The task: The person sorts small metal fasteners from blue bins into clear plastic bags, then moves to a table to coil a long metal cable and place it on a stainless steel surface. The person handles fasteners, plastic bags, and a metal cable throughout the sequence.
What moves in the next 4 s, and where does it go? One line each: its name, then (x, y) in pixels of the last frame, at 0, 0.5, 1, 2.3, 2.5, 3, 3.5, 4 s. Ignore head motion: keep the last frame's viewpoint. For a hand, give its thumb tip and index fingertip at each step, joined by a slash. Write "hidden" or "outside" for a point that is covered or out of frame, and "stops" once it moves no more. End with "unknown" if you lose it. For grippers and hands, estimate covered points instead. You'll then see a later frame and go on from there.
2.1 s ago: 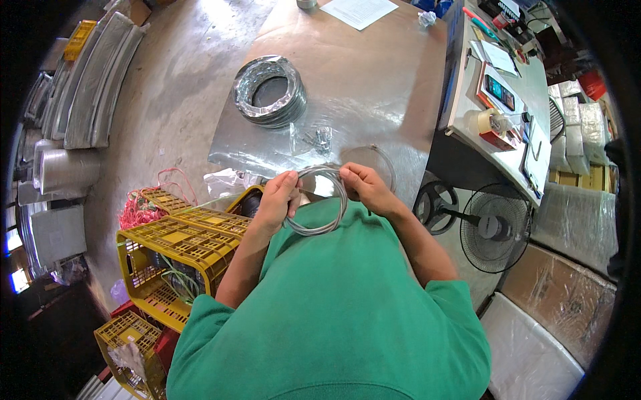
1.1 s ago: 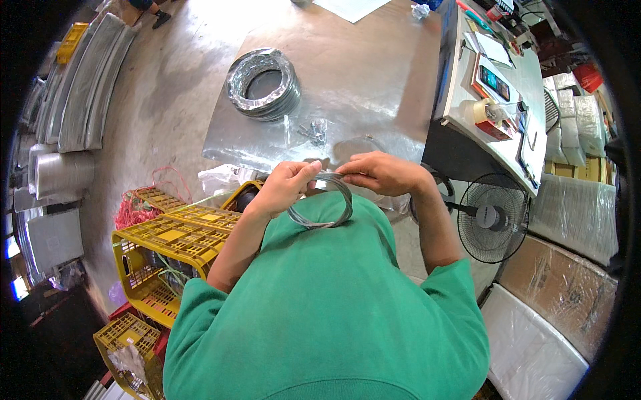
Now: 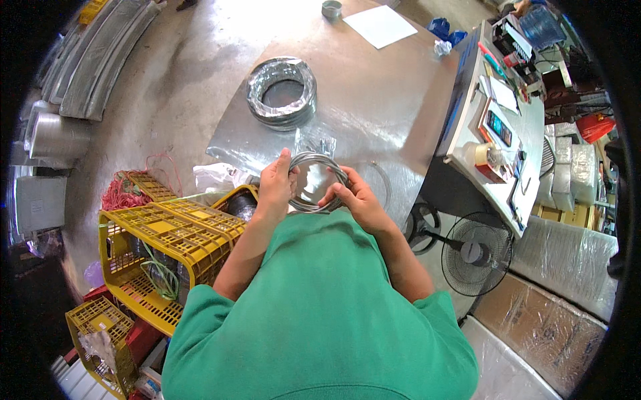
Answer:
coiled steel cable: (314, 182) (303, 78) (286, 86) (233, 137) (238, 116) (225, 123) (180, 142) (131, 151)
flexible foil duct: (281, 93) (281, 93) (281, 93) (281, 93) (285, 95) (260, 109) (201, 107) (136, 116)
clear bag of fasteners: (319, 145) (319, 145) (319, 145) (324, 153) (326, 161) (325, 154) (316, 140) (318, 147)
thin metal hose clamp rings: (363, 187) (363, 187) (363, 187) (363, 187) (367, 169) (365, 165) (348, 151) (351, 154)
left hand: (284, 150)/(297, 171) (259, 151)/(270, 152) (228, 178)/(237, 178) (239, 126)/(241, 137) (270, 103)/(248, 113) (237, 121)/(234, 123) (186, 130)/(189, 132) (130, 141)/(133, 141)
right hand: (340, 183)/(328, 176) (312, 64)/(309, 59) (284, 71)/(288, 72) (318, 152)/(339, 157) (324, 158)/(341, 167) (329, 155)/(344, 158) (318, 144)/(330, 143) (318, 140)/(337, 151)

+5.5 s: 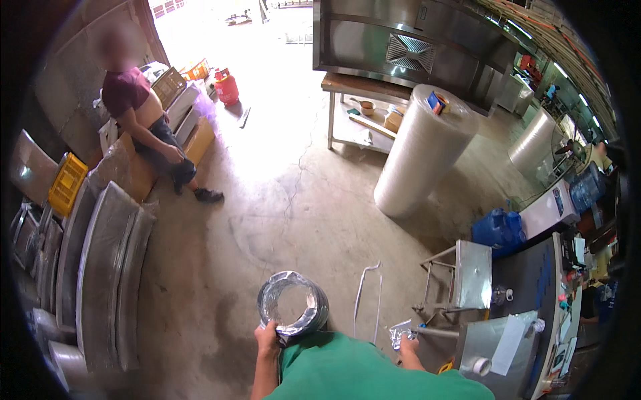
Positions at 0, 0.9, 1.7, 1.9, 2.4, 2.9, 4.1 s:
coiled steel cable: hidden (304, 124) (307, 90) (307, 84) (308, 73) (307, 76) hidden
flexible foil duct: (292, 305) (331, 118) (345, 64) (337, 64) (329, 76) stops
clear bag of fasteners: (402, 333) (383, 147) (386, 89) (384, 72) (375, 62) (357, 59) (355, 60)
thin metal hose clamp rings: hidden (390, 137) (398, 81) (393, 63) (385, 58) (366, 61) (363, 61)
left hand: (275, 322)/(275, 323) (313, 123)/(312, 128) (332, 58)/(332, 54) (326, 57)/(324, 53) (313, 73)/(307, 74) (314, 74)/(306, 72) (323, 71)/(319, 68)
right hand: (403, 335)/(406, 338) (385, 147)/(388, 149) (385, 89)/(390, 90) (383, 72)/(389, 74) (373, 63)/(378, 65) (353, 62)/(359, 63) (356, 65)/(357, 65)

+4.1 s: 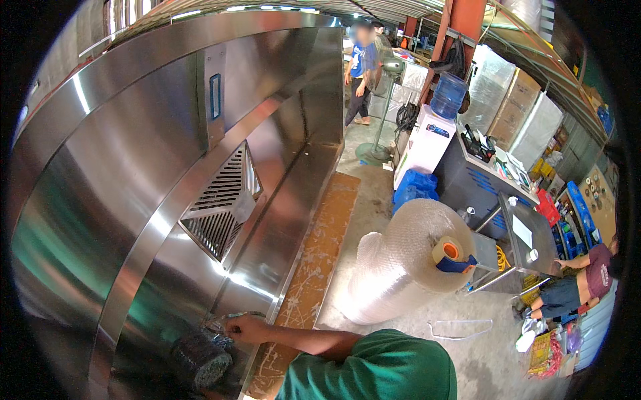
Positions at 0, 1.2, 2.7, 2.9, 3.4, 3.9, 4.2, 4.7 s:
thin metal hose clamp rings: (240, 325) (225, 299) hidden (235, 311) (231, 316) (236, 313) stops
left hand: (196, 374)/(185, 376) (191, 372)/(180, 372) (200, 379)/(187, 382) (197, 387)/(189, 391) (197, 384)/(184, 391) (198, 377)/(183, 383) (196, 376)/(181, 382) (193, 383)/(178, 387)
right hand: (231, 335)/(229, 332) (204, 322)/(203, 318) (267, 332)/(261, 326) (254, 331)/(250, 323) (249, 341)/(248, 336) stops

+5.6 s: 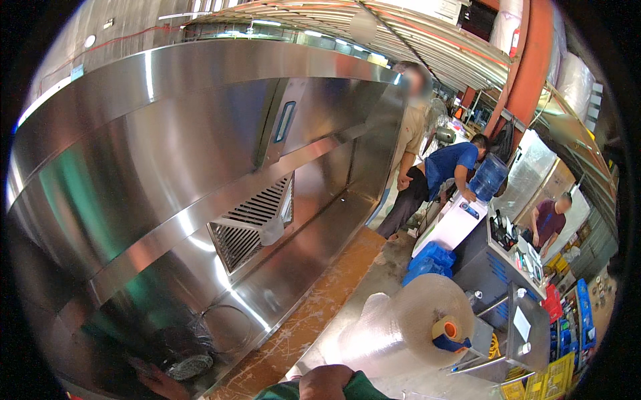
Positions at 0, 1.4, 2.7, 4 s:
coiled steel cable: (142, 367) (215, 327) (213, 328) (221, 348)
left hand: (151, 365)/(136, 358) (210, 327)/(212, 328) (214, 315)/(212, 319) unknown
right hand: (294, 355)/(282, 335) (246, 30)/(256, 47) unknown

